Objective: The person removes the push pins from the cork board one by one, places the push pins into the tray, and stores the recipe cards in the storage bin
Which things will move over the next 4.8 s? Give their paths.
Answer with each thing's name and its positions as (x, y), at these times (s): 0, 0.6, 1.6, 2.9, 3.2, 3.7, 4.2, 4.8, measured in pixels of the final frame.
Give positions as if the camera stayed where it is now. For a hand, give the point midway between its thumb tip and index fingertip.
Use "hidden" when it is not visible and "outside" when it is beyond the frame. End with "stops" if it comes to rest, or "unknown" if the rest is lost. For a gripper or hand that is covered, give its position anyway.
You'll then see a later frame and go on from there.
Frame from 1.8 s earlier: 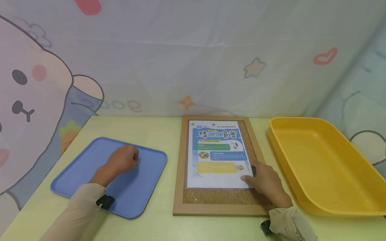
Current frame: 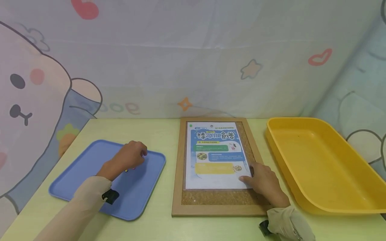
left hand: (146, 154) (173, 137) (189, 127) (192, 128) (192, 126) (192, 124) (193, 126) (193, 127)

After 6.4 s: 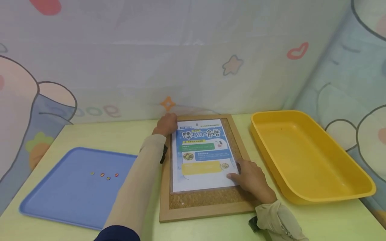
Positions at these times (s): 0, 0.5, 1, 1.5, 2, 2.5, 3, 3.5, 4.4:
left hand: (175, 125) (176, 128) (177, 132) (156, 146) (129, 159) (114, 165) (115, 165) (115, 164) (118, 167)

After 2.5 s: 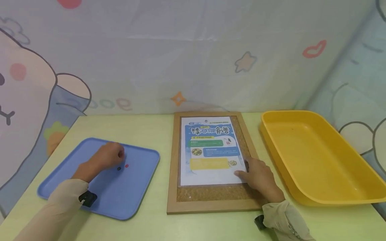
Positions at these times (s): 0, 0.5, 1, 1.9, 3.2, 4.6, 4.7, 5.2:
left hand: (124, 157) (125, 157) (126, 156) (129, 159) (131, 155) (148, 140) (153, 136) (180, 125)

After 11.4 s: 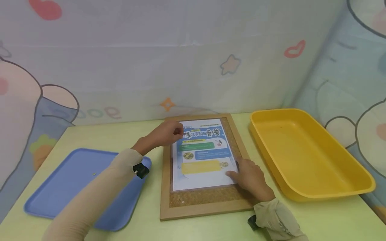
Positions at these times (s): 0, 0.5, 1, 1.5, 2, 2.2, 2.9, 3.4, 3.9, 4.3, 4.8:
left hand: (181, 136) (153, 146) (127, 156) (115, 163) (115, 164) (115, 164) (117, 164) (115, 166) (117, 163) (131, 156) (162, 158)

